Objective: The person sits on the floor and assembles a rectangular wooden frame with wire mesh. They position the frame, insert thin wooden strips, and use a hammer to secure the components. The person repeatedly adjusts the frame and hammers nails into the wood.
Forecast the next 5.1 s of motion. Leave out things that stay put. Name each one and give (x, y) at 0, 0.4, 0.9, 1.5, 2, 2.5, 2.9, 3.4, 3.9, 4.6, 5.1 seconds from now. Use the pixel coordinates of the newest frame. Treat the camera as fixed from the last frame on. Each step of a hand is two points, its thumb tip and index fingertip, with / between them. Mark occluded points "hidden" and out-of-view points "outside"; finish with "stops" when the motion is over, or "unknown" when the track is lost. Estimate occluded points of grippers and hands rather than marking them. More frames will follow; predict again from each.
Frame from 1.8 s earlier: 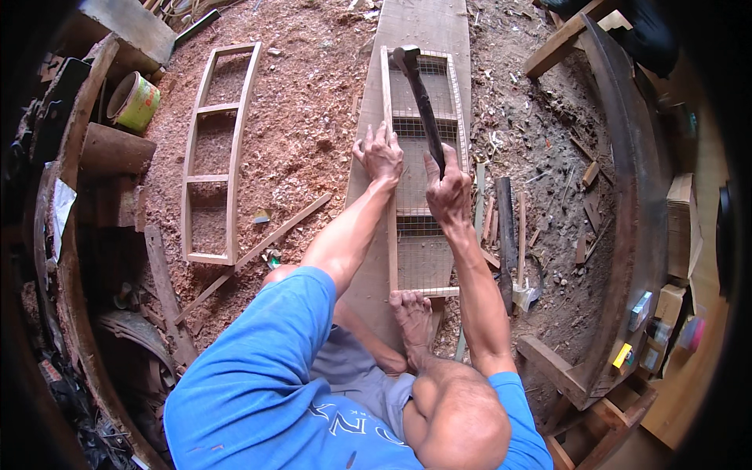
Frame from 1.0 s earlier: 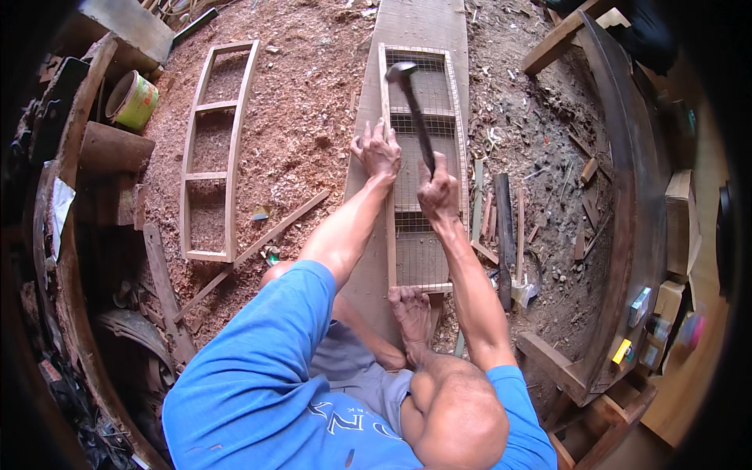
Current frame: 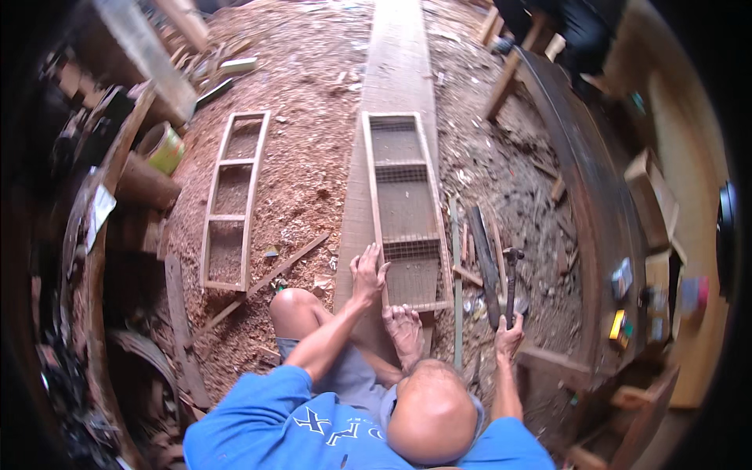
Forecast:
dark-handled hammer: (511, 286) (503, 336) (507, 323) (474, 339) stops
left hand: (388, 263)/(377, 245) (383, 283)/(369, 265) (384, 287)/(371, 269) (383, 288)/(373, 271) (393, 292)/(379, 272) (394, 285)/(380, 265) (395, 289)/(383, 273) (392, 295)/(390, 293) (389, 290)/(391, 284) (390, 296)/(388, 286) (362, 230)/(356, 222)
right hand: (504, 313)/(512, 307) (481, 360)/(490, 357) (494, 326)/(500, 328) (516, 324)/(521, 318) (515, 315)/(514, 315) (512, 316)/(511, 314) (518, 315)/(519, 316) (491, 268)/(491, 267) (393, 292)/(393, 294) (390, 293)/(391, 290) (478, 340)/(491, 330)

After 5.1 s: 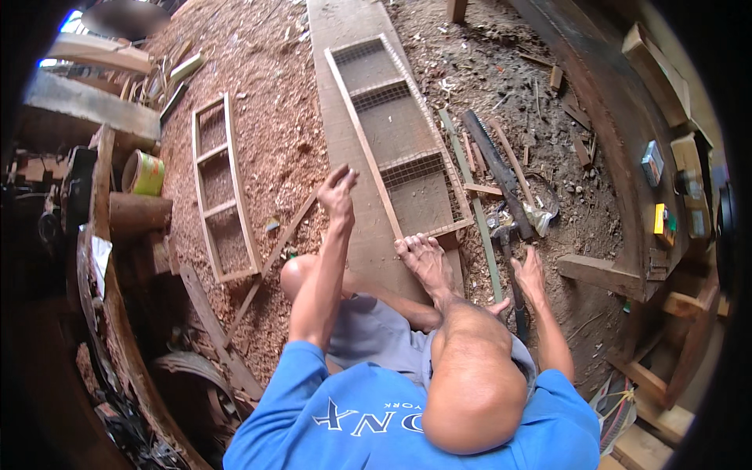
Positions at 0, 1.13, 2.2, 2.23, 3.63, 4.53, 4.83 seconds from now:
dark-handled hammer: (509, 261) (438, 197) (399, 179) (398, 177) (389, 175) (405, 172) (510, 216)
left hand: (352, 171)/(345, 164) (371, 159)/(365, 148) (380, 172)/(368, 163) (379, 171)/(367, 161) (392, 190)/(378, 178) (389, 193)/(377, 180) (383, 189)/(363, 174)
right hand: (513, 257)/(525, 243) (455, 229)/(459, 208) (416, 206)/(419, 189) (415, 205)/(419, 188) (411, 203)/(412, 179) (424, 202)/(427, 184) (518, 245)/(524, 235)

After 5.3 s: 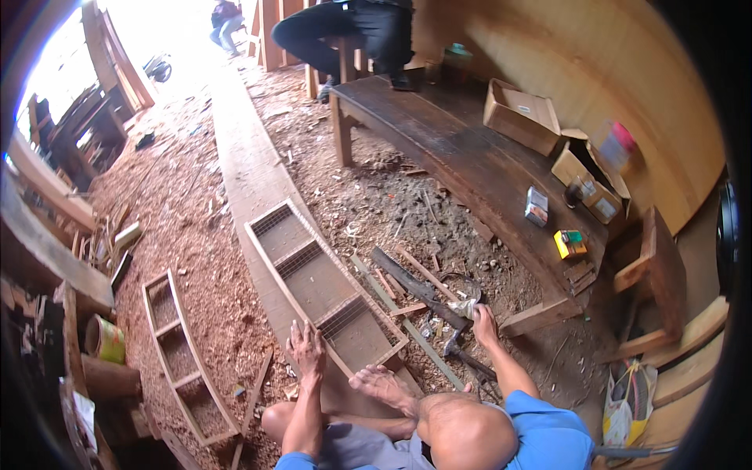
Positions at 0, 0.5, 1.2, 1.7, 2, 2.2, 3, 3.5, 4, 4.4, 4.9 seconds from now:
wooden frame with wire mesh: (321, 288) (321, 288) (324, 282) (308, 258) stops
left hand: (320, 335)/(307, 323) (350, 368)/(355, 355) (348, 376)/(360, 371) (320, 351)/(326, 340) (328, 360)/(320, 339) (326, 367)/(320, 359) (342, 349)/(339, 341) (336, 363)/(340, 357) (348, 358)/(351, 355) (299, 338)/(298, 336) (315, 339)/(314, 339)
right hand: (474, 316)/(475, 312) (474, 307)/(478, 305) (471, 304)/(479, 305) (471, 307)/(468, 304) (469, 305)/(469, 301) (472, 305)/(470, 300) (386, 310)/(387, 309) (344, 363)/(341, 354) (363, 362)/(356, 345) (453, 345)/(454, 333) (465, 361)/(466, 350)

